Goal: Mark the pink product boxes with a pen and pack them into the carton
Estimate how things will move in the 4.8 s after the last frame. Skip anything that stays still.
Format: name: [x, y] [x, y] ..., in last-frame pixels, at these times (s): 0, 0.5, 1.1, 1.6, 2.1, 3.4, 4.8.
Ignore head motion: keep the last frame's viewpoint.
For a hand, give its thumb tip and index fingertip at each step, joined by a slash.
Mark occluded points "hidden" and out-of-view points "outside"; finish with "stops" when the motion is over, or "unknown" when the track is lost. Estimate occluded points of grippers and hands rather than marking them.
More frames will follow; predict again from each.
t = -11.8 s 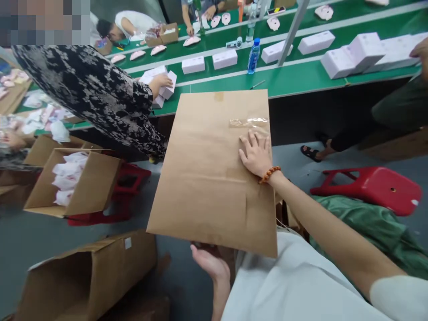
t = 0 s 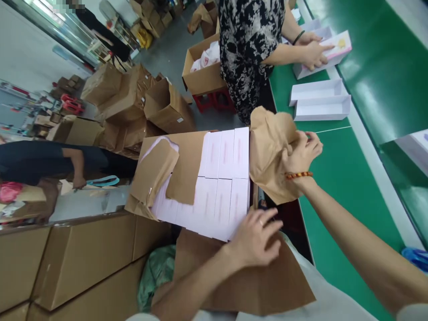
brown wrapping paper: [276, 153] [286, 149] stops
pink product box: [239, 205] [242, 204] [325, 265] [409, 300] [396, 278] [367, 265] [373, 280]
right hand: [280, 147]/[287, 141] [230, 212]/[250, 191] [343, 303]/[362, 275] outside outside [395, 311]/[420, 299] outside

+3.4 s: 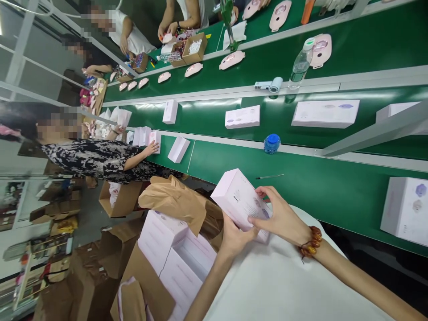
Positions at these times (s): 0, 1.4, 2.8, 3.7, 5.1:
pink product box: [241, 203] [245, 208] hidden [231, 227] [227, 224]
pen with black cap: [269, 177] [269, 177] [292, 170] hidden [340, 243]
left hand: [258, 227]/[231, 199] [243, 219]/[242, 198] unknown
right hand: [248, 218]/[253, 195] [262, 236]/[258, 187] [258, 176]/[275, 179] unknown

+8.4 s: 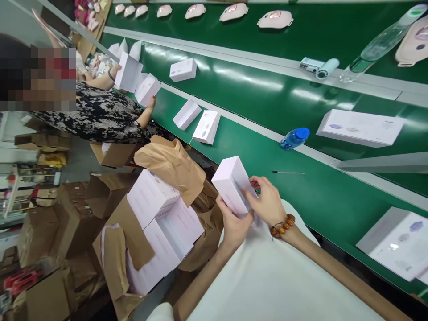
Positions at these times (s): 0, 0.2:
right hand: [241, 184]/[247, 183] [237, 197]/[245, 183]

